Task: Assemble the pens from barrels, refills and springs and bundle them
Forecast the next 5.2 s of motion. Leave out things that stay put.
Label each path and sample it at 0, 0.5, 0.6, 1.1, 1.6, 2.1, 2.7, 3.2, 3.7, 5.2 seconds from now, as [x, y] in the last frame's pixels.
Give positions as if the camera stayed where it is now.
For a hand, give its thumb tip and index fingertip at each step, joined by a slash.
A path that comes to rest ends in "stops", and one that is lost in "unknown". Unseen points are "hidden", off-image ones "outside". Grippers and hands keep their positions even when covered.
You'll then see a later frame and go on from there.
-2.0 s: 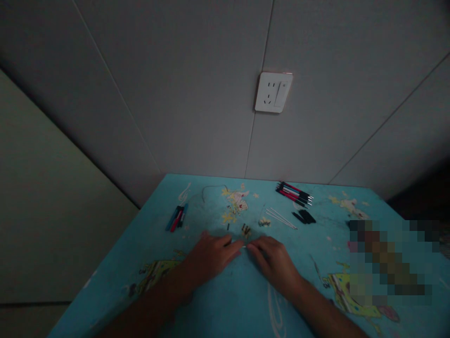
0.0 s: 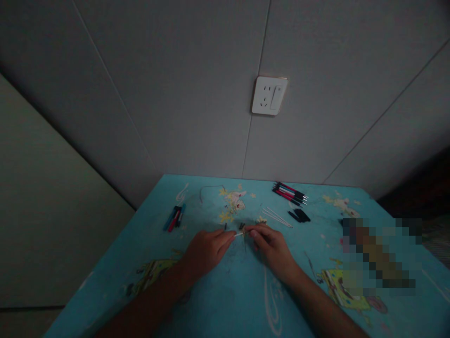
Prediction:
black pen grip: [294, 216] [294, 216] [294, 216] [294, 216] [294, 215] [256, 231] [246, 246] [245, 249] stops
left hand: [232, 240]/[236, 234] [232, 241]/[236, 236] [232, 242]/[235, 237] [233, 245]/[232, 248] [232, 245]/[232, 247] [232, 240]/[230, 243] [239, 256]/[240, 244] [241, 257]/[242, 241] [238, 257]/[239, 248] [234, 254]/[236, 250]
right hand: [252, 232]/[245, 229] [251, 233]/[244, 231] [249, 236]/[242, 234] [249, 239]/[244, 237] [298, 218]/[297, 215] [263, 234]/[257, 231] [248, 249]/[244, 237] [252, 245]/[255, 258] [249, 253]/[247, 248] [243, 259]/[243, 253]

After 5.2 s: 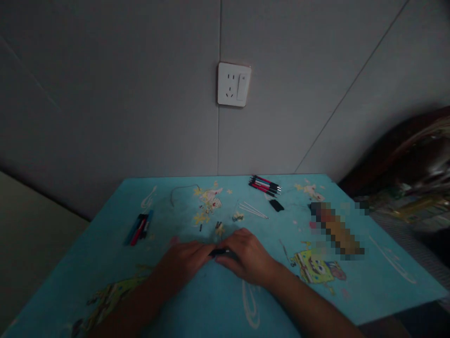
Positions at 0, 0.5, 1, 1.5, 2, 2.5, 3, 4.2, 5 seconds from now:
black pen grip: [219, 252] [219, 252] [218, 252] [213, 238] [213, 235] [214, 238] [218, 237] [210, 248] [208, 254]
left hand: [210, 256]/[213, 251] [211, 258]/[215, 251] [213, 257]/[216, 247] [209, 245]/[212, 236] [208, 243]/[212, 236] [210, 247]/[213, 235] [210, 244]/[218, 234] [192, 224]/[186, 210] [201, 232]/[192, 215]
right hand: [218, 260]/[220, 253] [219, 261]/[223, 258] [226, 249]/[228, 259] [237, 221]/[234, 218] [231, 230]/[229, 231] [227, 234]/[226, 236] [228, 235]/[226, 238] [216, 258]/[220, 267] [212, 266]/[217, 272]

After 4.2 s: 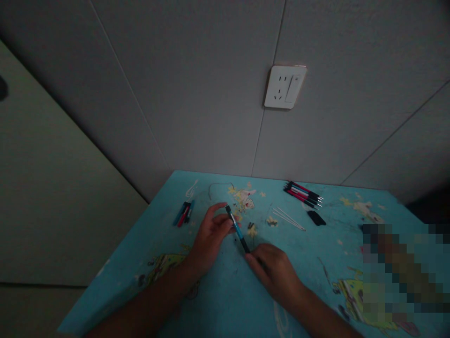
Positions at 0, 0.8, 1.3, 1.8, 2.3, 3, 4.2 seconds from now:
blue pen barrel: [236, 227] [237, 232] [234, 229] [234, 224] [232, 227] [233, 228] [239, 242]
black pen grip: [245, 246] [242, 251] [240, 248] [243, 240] [247, 241] [245, 241] [243, 260]
silver pen tip: hidden hidden hidden [250, 249] hidden hidden [246, 271]
left hand: [230, 220]/[225, 205] [238, 228]/[230, 211] [233, 224]/[225, 202] [229, 219]/[220, 202] [223, 216]/[216, 207] [226, 217]/[220, 205] [243, 236]/[237, 214]
right hand: [249, 258]/[252, 267] [244, 264]/[248, 272] [245, 258]/[243, 271] [247, 255]/[249, 261] [255, 247]/[250, 265] [251, 252]/[249, 256] [248, 259]/[245, 261]

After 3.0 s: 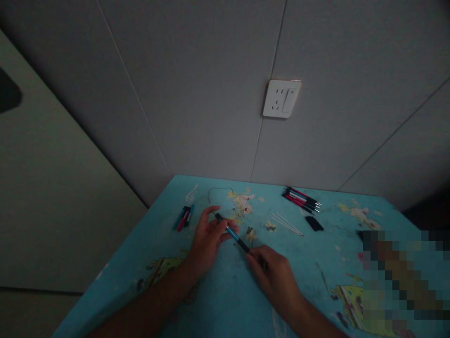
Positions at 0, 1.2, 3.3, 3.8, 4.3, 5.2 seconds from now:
blue pen barrel: [231, 232] [237, 246] [296, 201] stops
black pen grip: [243, 246] [242, 265] hidden hidden hidden hidden
left hand: [225, 222]/[219, 210] [241, 240]/[236, 218] unknown
right hand: [249, 257]/[247, 261] [247, 263]/[243, 266] [313, 211]/[315, 213] [301, 223]/[300, 224] [300, 230]/[298, 231] [296, 232]/[292, 226]

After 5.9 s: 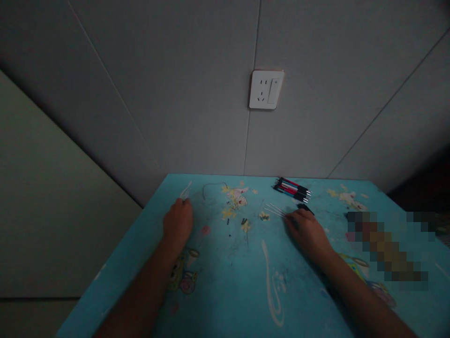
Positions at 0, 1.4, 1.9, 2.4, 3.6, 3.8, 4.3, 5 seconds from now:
white pen refill: [276, 212] [278, 210] [277, 210] [276, 212] [274, 212] [272, 213] [254, 229] [254, 237]
left hand: [190, 207]/[190, 207] [220, 220]/[230, 215] [222, 226]/[229, 226] [224, 224]/[229, 225] [228, 225]/[230, 223] [230, 226]/[231, 224] [241, 234]/[240, 227] [243, 239]/[241, 238]
right hand: [288, 220]/[286, 219] [289, 217]/[287, 215] [289, 218]/[284, 214] [288, 218]/[284, 214] [289, 218]/[284, 216] [286, 219]/[282, 217] [269, 232]/[264, 231] [261, 244]/[255, 237]

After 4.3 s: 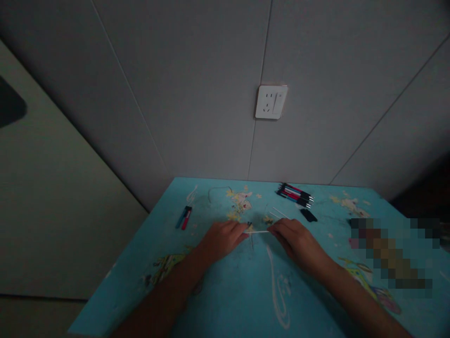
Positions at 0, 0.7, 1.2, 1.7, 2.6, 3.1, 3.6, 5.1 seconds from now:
white pen refill: [259, 232] [259, 240] [255, 248] [255, 250] [265, 228] [264, 227] [261, 229] [260, 246]
left hand: [246, 236]/[245, 230] [249, 242]/[246, 241] [251, 252]/[247, 252] [253, 252]/[247, 254] [244, 236]/[250, 233] [237, 217]/[239, 219] [233, 212]/[235, 218] [253, 248]/[253, 250]
right hand: [274, 235]/[269, 234] [266, 247]/[261, 239] [263, 251]/[260, 252] [261, 253]/[258, 254] [283, 234]/[280, 233] [281, 235]/[279, 233] [278, 237]/[276, 235] [267, 236]/[262, 236]

